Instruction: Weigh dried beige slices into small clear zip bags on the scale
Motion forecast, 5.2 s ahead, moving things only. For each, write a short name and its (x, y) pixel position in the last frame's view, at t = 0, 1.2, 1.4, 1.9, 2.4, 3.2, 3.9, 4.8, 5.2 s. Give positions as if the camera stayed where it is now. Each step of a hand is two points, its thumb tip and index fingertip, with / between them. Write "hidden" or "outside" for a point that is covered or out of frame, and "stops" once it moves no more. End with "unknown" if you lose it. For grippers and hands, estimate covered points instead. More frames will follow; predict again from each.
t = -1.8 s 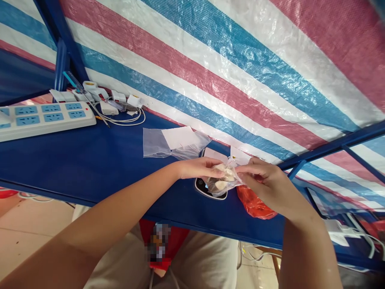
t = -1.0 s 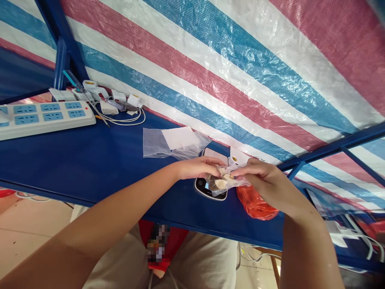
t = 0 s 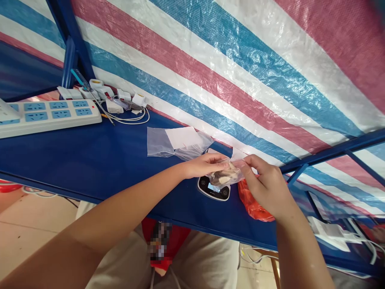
clear zip bag filled with beige slices: (225, 174) (224, 176) (223, 177) (224, 177) (225, 183) (227, 186) (225, 188) (224, 192) (223, 188)
left hand: (233, 166)/(232, 167) (230, 170)/(230, 166) (231, 174)/(229, 170) (230, 176)/(222, 174) (232, 183)/(230, 178) (234, 191)/(221, 187) (232, 192)/(220, 189) (232, 198)/(226, 197) (230, 193)/(223, 192)
right hand: (241, 163)/(241, 171) (234, 176)/(233, 174) (234, 170)/(236, 169) (249, 162)/(254, 158) (248, 170)/(245, 164) (266, 161)/(268, 158) (256, 170)/(248, 164) (259, 176)/(261, 187) (270, 164)/(271, 170)

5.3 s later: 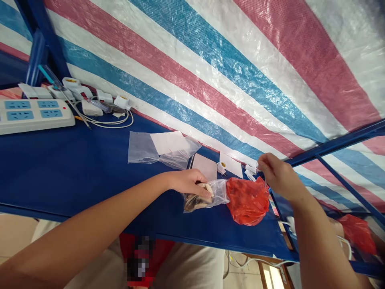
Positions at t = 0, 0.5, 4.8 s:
clear zip bag filled with beige slices: (206, 195) (208, 189) (140, 131)
left hand: (213, 201)/(205, 199) (213, 193)/(208, 193) (194, 164)/(196, 164)
right hand: (258, 164)/(258, 169) (273, 159)/(270, 159) (149, 103)/(134, 103)

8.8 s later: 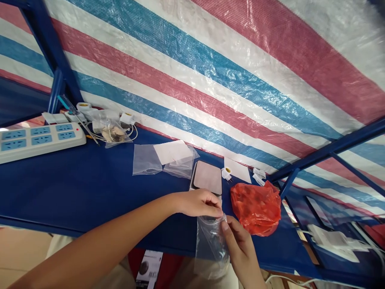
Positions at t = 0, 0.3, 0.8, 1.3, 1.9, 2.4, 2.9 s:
empty clear zip bag: (212, 245) (213, 246) (208, 240) (181, 241) (196, 239) (199, 237) (202, 229)
left hand: (225, 217)/(218, 220) (223, 212)/(218, 217) (222, 191)/(216, 197) (229, 191)/(219, 200) (232, 220)/(228, 209) (228, 220)/(223, 224) (227, 210)/(221, 214)
right hand: (223, 223)/(216, 228) (222, 222)/(222, 239) (229, 224)/(226, 242) (218, 215)/(218, 210) (225, 208)/(220, 206) (234, 205)/(228, 210) (263, 168)/(272, 158)

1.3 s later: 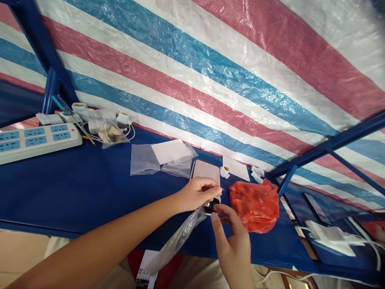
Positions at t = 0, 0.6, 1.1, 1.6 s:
empty clear zip bag: (179, 240) (194, 238) (198, 236) (200, 228)
left hand: (227, 190)/(218, 198) (230, 219)/(227, 207) (226, 218)/(222, 222) (225, 208)/(220, 213)
right hand: (217, 214)/(217, 209) (224, 206)/(219, 205) (233, 204)/(227, 208) (261, 166)/(270, 156)

